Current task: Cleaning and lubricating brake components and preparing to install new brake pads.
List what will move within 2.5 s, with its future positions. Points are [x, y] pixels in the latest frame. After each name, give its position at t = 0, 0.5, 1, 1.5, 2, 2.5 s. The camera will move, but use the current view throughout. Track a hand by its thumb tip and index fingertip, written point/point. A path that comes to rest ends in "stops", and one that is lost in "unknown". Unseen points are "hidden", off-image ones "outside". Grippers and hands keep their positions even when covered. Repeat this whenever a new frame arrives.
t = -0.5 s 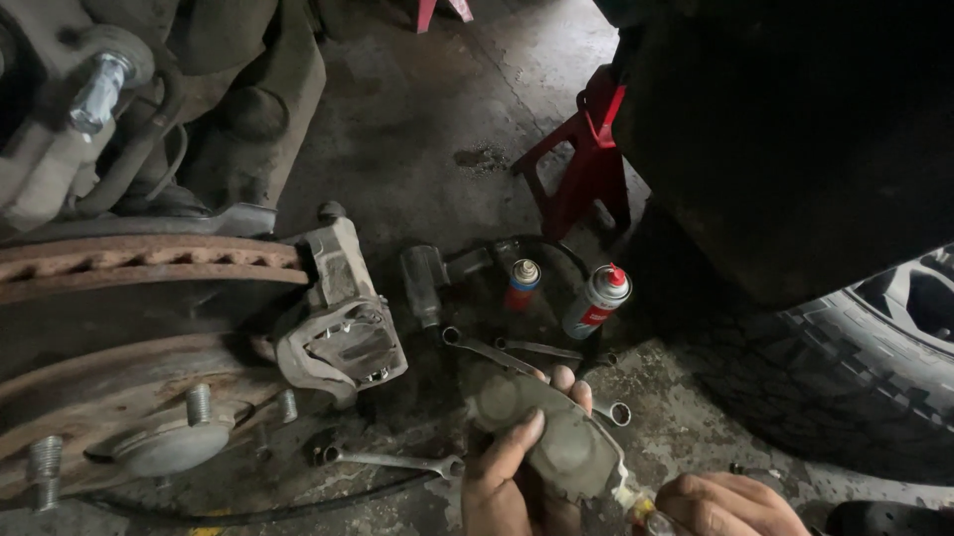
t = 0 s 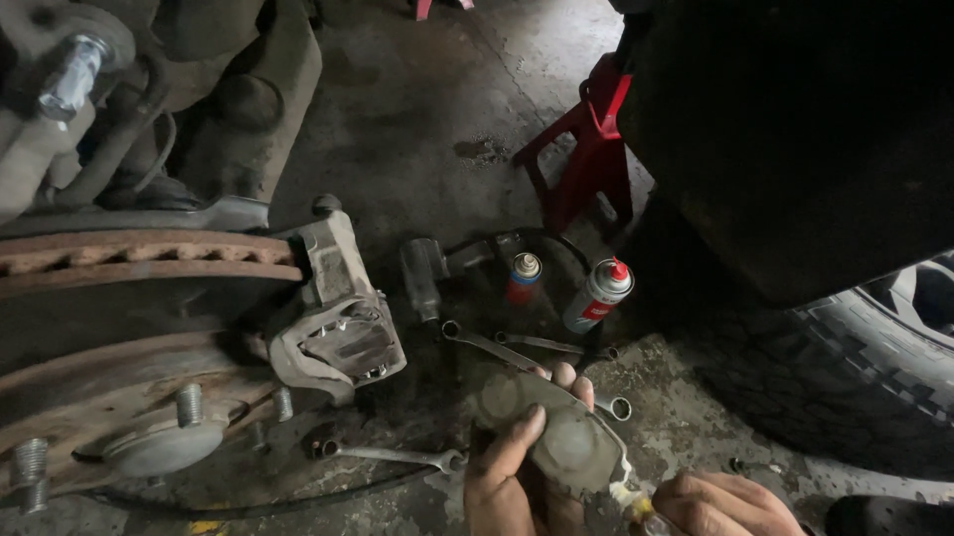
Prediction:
gray brake pad: [549, 432] [549, 411] [601, 469] [616, 486] [616, 490] [641, 492]
grease tube with red neck: [656, 523] [781, 475] [756, 473] [774, 501] [770, 515] [727, 535]
left hand: [527, 404]/[539, 376] [567, 427]/[553, 369] [607, 457]/[611, 439] [614, 481]/[616, 460] [627, 497]/[615, 469] [634, 503]/[628, 467]
right hand: [686, 486]/[680, 478] [723, 459]/[734, 455] [700, 470]/[691, 449] [696, 491]/[702, 478] [717, 512]/[710, 489] [727, 513]/[720, 494]

